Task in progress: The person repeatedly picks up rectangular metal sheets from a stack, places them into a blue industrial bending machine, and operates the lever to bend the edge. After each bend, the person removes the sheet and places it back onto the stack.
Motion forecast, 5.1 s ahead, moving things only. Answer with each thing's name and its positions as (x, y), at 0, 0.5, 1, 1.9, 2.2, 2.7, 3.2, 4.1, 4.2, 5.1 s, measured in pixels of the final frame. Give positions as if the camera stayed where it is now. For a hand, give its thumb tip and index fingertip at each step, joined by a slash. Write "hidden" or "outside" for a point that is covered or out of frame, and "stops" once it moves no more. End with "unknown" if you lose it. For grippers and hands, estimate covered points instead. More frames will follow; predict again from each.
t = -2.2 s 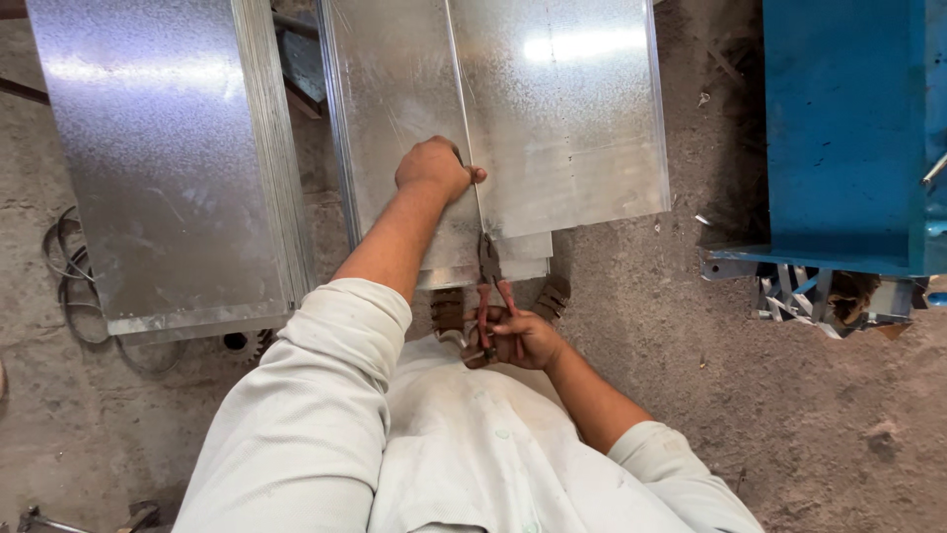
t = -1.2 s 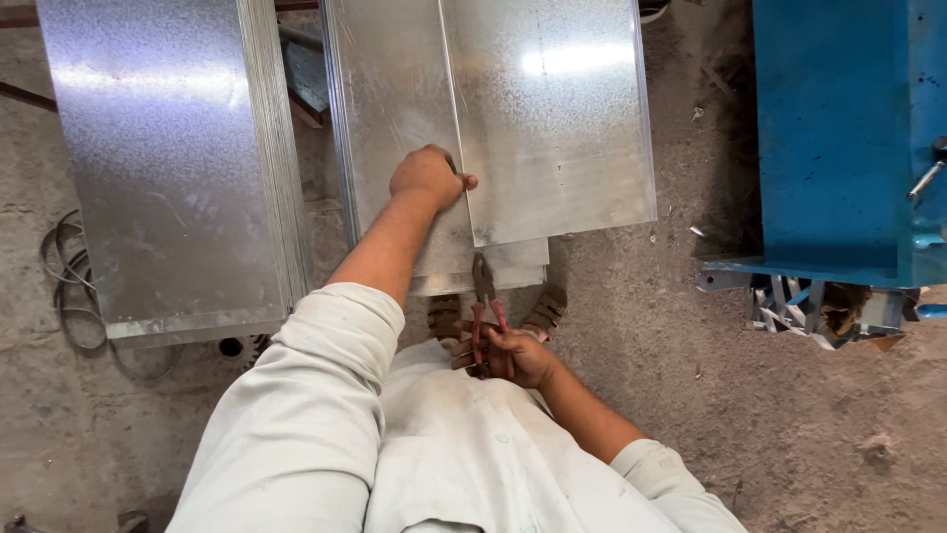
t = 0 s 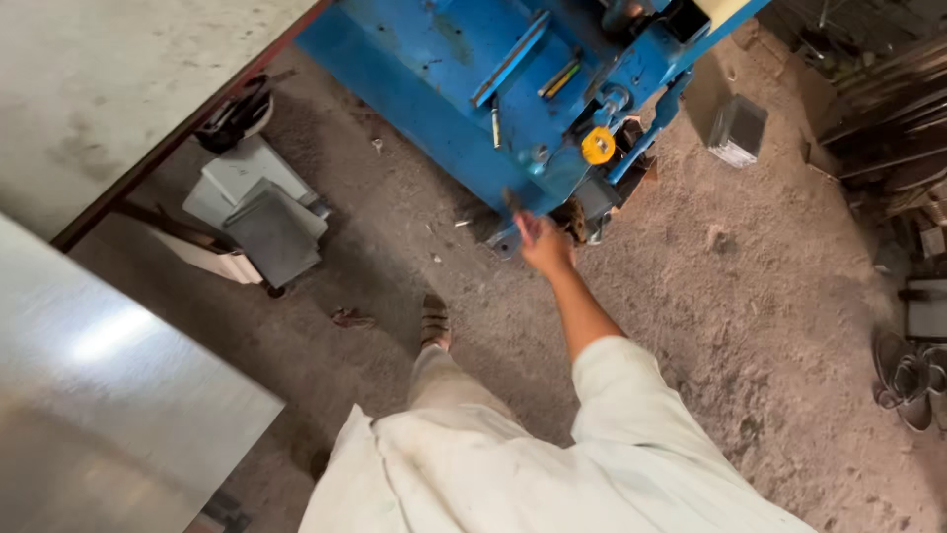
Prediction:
red-handled pliers: (521, 218) (560, 161) (559, 189) stops
plain galvanized metal sheet: (104, 397) (51, 349) outside (170, 209) (186, 111) outside (400, 16) outside outside (494, 9)
right hand: (523, 241)/(532, 228) (557, 196)/(565, 167) (418, 227)/(418, 234) (329, 272)/(343, 285) (436, 206)/(450, 178) (604, 182)/(601, 180) (601, 123)/(599, 119) (589, 119)/(592, 116) (591, 116)/(595, 112) (610, 103)/(615, 101)

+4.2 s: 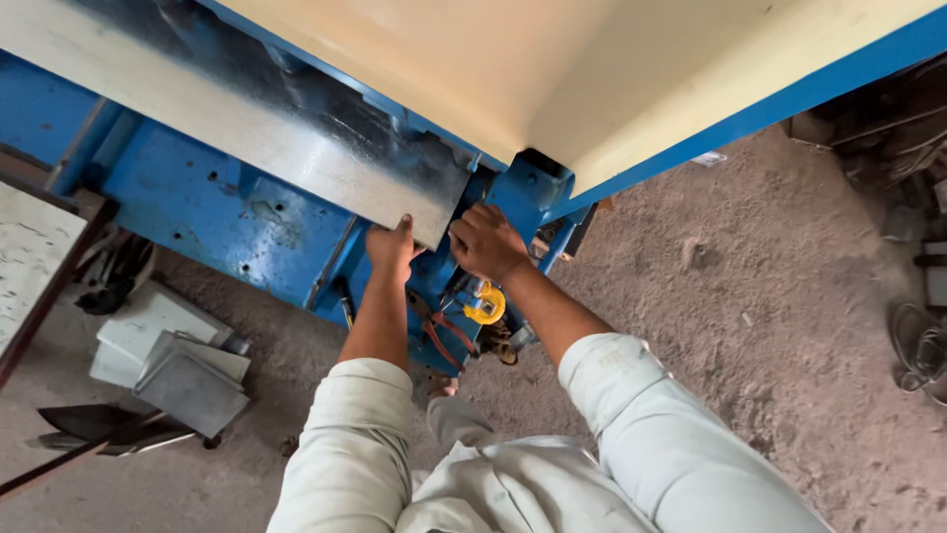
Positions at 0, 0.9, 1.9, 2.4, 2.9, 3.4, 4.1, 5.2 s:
plain galvanized metal sheet: (252, 111) (309, 131) (333, 116) (297, 100) stops
left hand: (410, 215)/(405, 217) (421, 205)/(415, 214) (427, 212)/(417, 211) stops
right hand: (454, 236)/(456, 232) (476, 207)/(480, 204) (490, 199)/(494, 191) (494, 197)/(492, 188) (486, 191)/(488, 181) stops

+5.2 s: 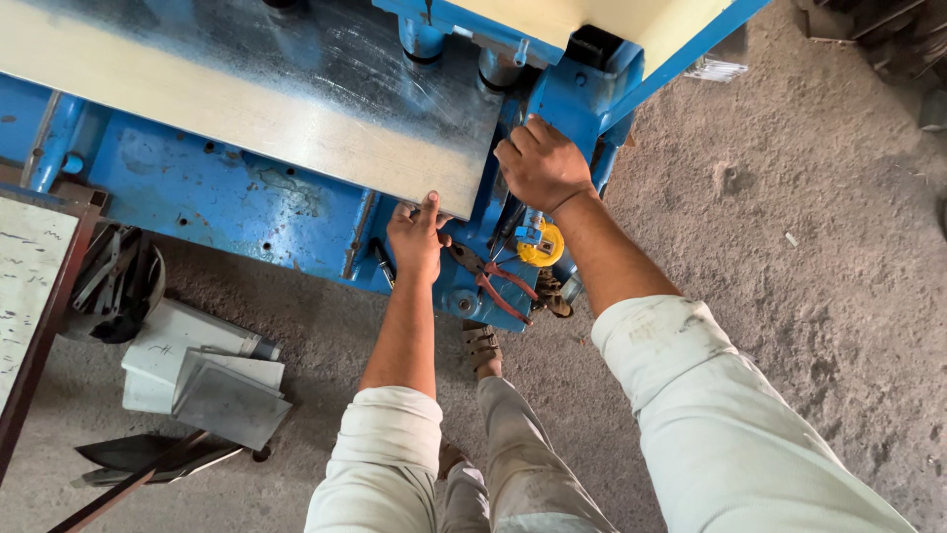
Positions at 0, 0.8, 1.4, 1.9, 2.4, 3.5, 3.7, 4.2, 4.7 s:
plain galvanized metal sheet: (259, 83) (216, 81) (136, 169) outside outside outside outside outside outside
left hand: (434, 192)/(433, 198) (434, 195)/(431, 203) (429, 240)/(425, 241) (274, 503)/(265, 485) outside outside outside outside outside
right hand: (506, 160)/(505, 152) (505, 166)/(506, 159) (474, 200)/(474, 142) (447, 176)/(445, 136) outside outside outside outside outside

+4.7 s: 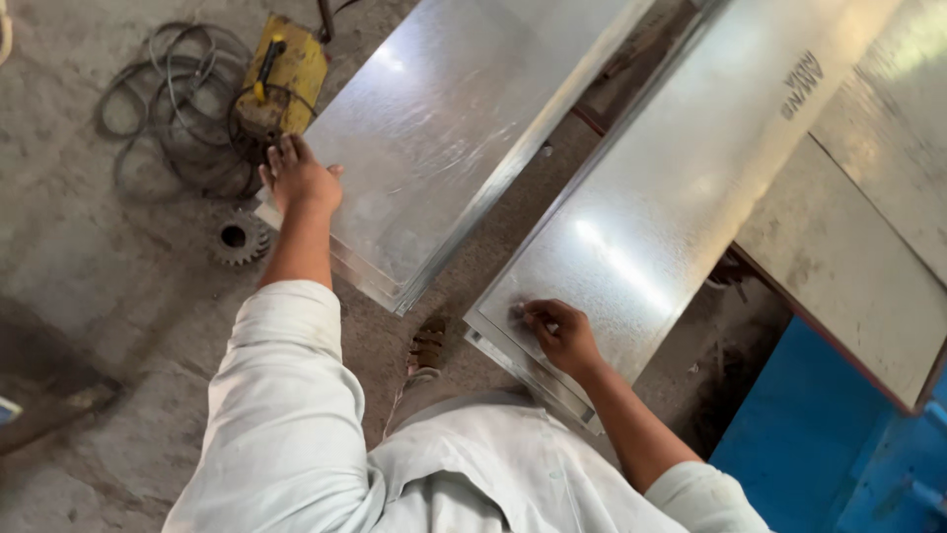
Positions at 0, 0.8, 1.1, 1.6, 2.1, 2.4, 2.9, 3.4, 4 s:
plain galvanized metal sheet: (451, 116) (450, 158) (450, 158) (450, 158) (450, 158) (450, 158) hidden hidden hidden
galvanized metal sheet stamped AM/NS INDIA: (681, 192) (681, 192) (610, 225) (619, 219) (695, 217) (767, 275) (902, 371) outside outside
left hand: (338, 163)/(289, 128) (492, 317)/(483, 317) (486, 312)/(483, 314) (494, 306)/(493, 311) (525, 329)/(538, 337) (584, 401)/(573, 418) (717, 500)/(704, 482) outside outside
right hand: (534, 321)/(528, 309) (614, 373)/(611, 366) (629, 356)/(624, 348) (603, 421)/(589, 401) (604, 394)/(582, 376) (675, 441)/(662, 426) outside/(723, 520) outside outside

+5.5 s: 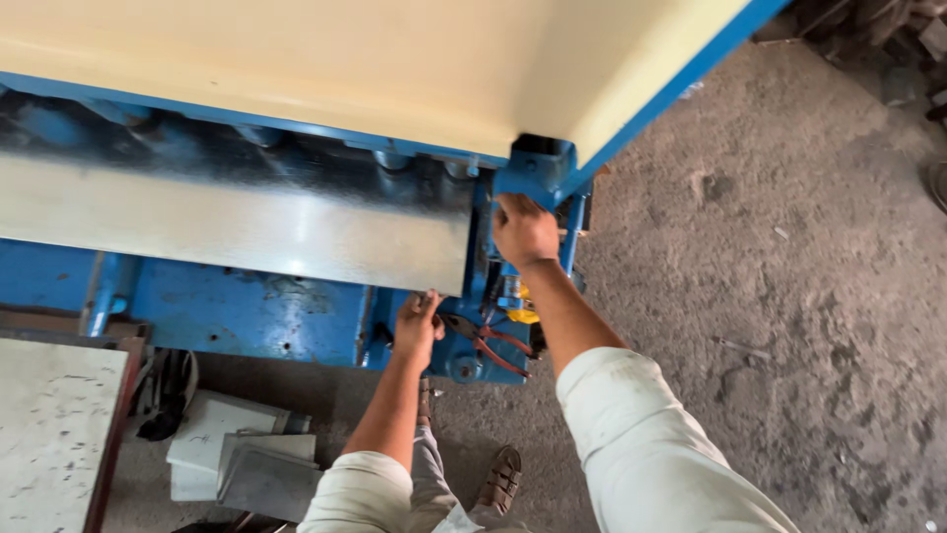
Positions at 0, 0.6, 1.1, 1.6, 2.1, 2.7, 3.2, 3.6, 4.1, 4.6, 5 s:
galvanized metal sheet stamped AM/NS INDIA: (244, 215) (217, 222) (224, 213) (225, 211) (247, 206) (301, 218) (270, 216) (285, 213) (304, 213) (273, 211) (184, 231)
left hand: (430, 290)/(440, 294) (432, 296)/(435, 299) (429, 293)/(435, 292) (434, 290)/(439, 284) (432, 288)/(433, 296) (439, 292)/(443, 285) (435, 295)/(442, 290) (434, 293)/(440, 290) (433, 293)/(436, 288) (432, 291)/(430, 297) (422, 287)/(422, 286)

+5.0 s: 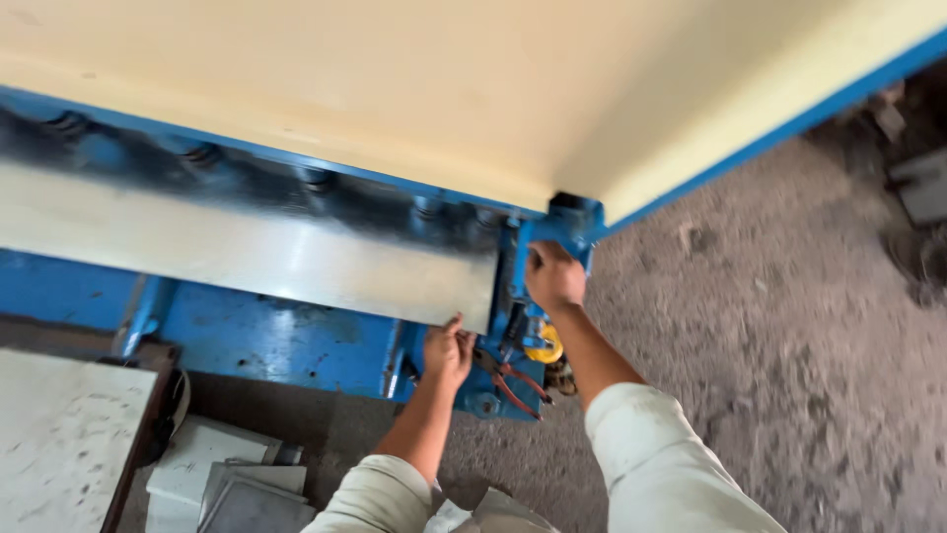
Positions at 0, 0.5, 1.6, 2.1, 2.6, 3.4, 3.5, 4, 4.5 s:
galvanized metal sheet stamped AM/NS INDIA: (252, 237) (190, 331) outside outside outside outside outside outside outside
left hand: (457, 313)/(456, 311) (437, 395)/(435, 393) outside outside outside outside outside outside outside
right hand: (534, 250)/(530, 245) (520, 260)/(520, 255) outside outside outside outside outside outside outside

